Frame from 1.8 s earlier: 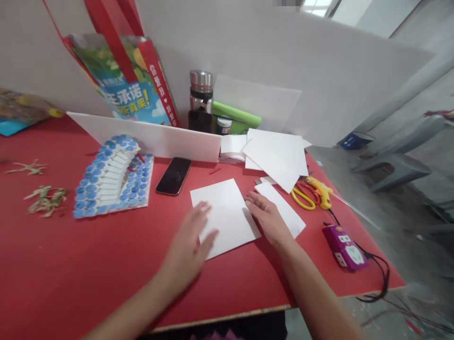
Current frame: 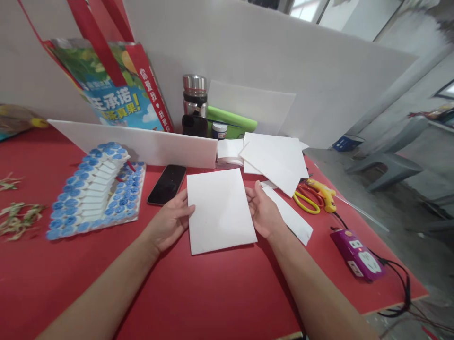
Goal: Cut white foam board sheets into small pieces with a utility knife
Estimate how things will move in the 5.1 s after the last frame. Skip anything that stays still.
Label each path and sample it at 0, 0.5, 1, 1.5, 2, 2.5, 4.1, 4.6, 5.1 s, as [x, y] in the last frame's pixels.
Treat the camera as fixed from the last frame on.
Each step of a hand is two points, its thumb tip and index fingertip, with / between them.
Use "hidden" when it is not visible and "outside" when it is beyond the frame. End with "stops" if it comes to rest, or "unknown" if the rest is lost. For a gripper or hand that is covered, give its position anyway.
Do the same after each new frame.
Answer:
square white foam board: [220, 210] [214, 252] [226, 222] [222, 226] stops
long white foam board offcut: [289, 215] [289, 215] [289, 215] [289, 215] [281, 201] [262, 182] [242, 185] stops
stack of large white foam sheets: [275, 160] [275, 160] [275, 160] [275, 160] [275, 160] [275, 160] [286, 196] stops
left hand: [201, 204]/[203, 184] [198, 197]/[205, 191] [200, 203]/[201, 190] [219, 224]/[219, 200] [220, 231]/[220, 202] [217, 231]/[219, 205] stops
right hand: [255, 179]/[236, 191] [241, 207]/[236, 203] [259, 189]/[256, 197] [263, 199]/[263, 200] [277, 214]/[289, 195] [263, 176]/[270, 155] [278, 171]/[277, 166] [272, 163]/[274, 157] [278, 151]/[277, 154]

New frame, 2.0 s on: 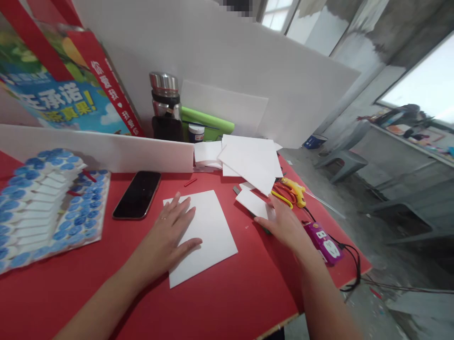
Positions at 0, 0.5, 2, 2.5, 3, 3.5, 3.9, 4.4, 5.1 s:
long white foam board offcut: [257, 206] [239, 189] [221, 190] stops
stack of large white foam sheets: [251, 161] [251, 161] [262, 200] [261, 198] [261, 198] [261, 198] [261, 198] [261, 198] [264, 196]
small rectangular white foam board: hidden hidden hidden hidden hidden hidden [251, 142] [256, 152] [187, 226]
right hand: [256, 216]/[266, 197] [241, 181]/[246, 159] [255, 175]/[254, 169] [250, 165]/[251, 160] [255, 155]/[254, 157] [257, 152]/[254, 155] [264, 137]/[257, 133] [266, 142]/[257, 140] [258, 225]/[240, 200]

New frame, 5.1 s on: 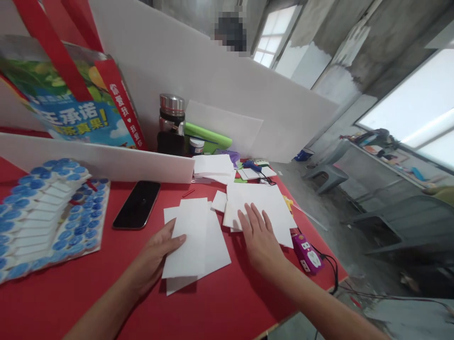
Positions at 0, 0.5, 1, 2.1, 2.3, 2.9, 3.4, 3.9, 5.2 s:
long white foam board offcut: [220, 202] [219, 197] [222, 192] hidden hidden hidden [227, 194] stops
stack of large white foam sheets: [258, 210] [256, 206] [270, 181] [257, 187] stops
small rectangular white foam board: [188, 237] [185, 238] [185, 237] [211, 213] [225, 205] [209, 217] [201, 251] [213, 218] [222, 236]
left hand: [192, 234]/[192, 218] [190, 237]/[190, 220] [187, 235]/[188, 219] [168, 220]/[165, 206] [155, 215]/[155, 204] [181, 227]/[177, 215] [179, 226]/[173, 205] [171, 218]/[166, 203] [164, 219]/[165, 216]
right hand: [252, 237]/[236, 213] [244, 212]/[237, 200] [266, 203]/[252, 190] [219, 221]/[217, 214] [232, 212]/[231, 200] [212, 236]/[207, 220] [214, 238]/[208, 223] [223, 223]/[221, 210] [225, 220]/[231, 228]

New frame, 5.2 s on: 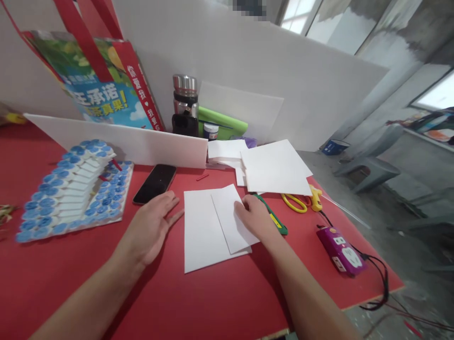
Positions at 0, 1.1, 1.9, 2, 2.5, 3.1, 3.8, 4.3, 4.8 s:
small rectangular white foam board: [235, 218] [210, 217] [212, 220] [212, 220] [214, 221] [215, 222] [212, 221] stops
left hand: [174, 192]/[177, 191] [219, 246]/[215, 210] [216, 248]/[218, 211] [216, 248]/[219, 211] [216, 248]/[218, 212] [217, 249]/[219, 213] [210, 221]/[212, 207] [206, 217]/[212, 205] [210, 220]/[210, 202]
right hand: [238, 202]/[245, 210] [231, 230]/[219, 200] [230, 256]/[217, 203] [229, 256]/[217, 203] [228, 255]/[216, 205] [229, 256]/[217, 206] [225, 256]/[217, 206] [221, 254]/[215, 206] [220, 253]/[213, 203]

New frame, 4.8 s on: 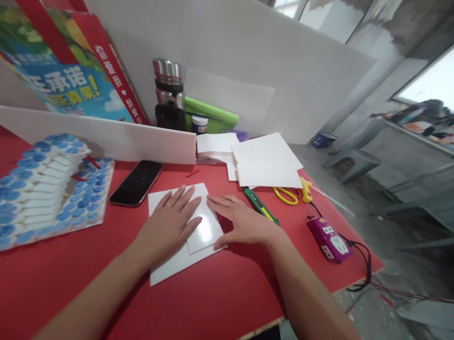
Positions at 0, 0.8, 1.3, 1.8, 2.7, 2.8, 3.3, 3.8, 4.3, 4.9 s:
green utility knife: [260, 205] [260, 205] [260, 205] [260, 205] [260, 205] [260, 205] [255, 203] [249, 205] [236, 201] [219, 198]
left hand: [200, 218]/[200, 199] [200, 218]/[201, 199] [200, 218]/[200, 198] [200, 218]/[201, 198] [207, 215]/[203, 196] [209, 211]/[204, 193] [209, 209]/[203, 191] stops
right hand: [211, 252]/[203, 200] [223, 254]/[209, 202] [216, 249]/[205, 204] [216, 249]/[206, 205] [216, 248]/[207, 207] [216, 248]/[208, 206] [254, 208]/[254, 194] [254, 214]/[249, 203] [232, 208]/[225, 196] [218, 204]/[213, 182]

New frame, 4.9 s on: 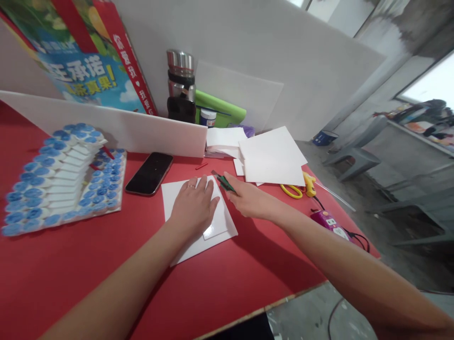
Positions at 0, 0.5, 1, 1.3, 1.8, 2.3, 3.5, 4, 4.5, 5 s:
green utility knife: [230, 188] [225, 187] [223, 187] [224, 191] [235, 210] [244, 235] [252, 259] [255, 261] [271, 259] [250, 188]
right hand: [229, 194]/[223, 174] [227, 195]/[220, 175] [226, 193]/[223, 195] [230, 197]/[226, 198] [244, 219]/[234, 207] [261, 255]/[241, 219] [281, 303]/[252, 243] [285, 317]/[255, 249] [289, 286]/[264, 236] [246, 200]/[251, 189]

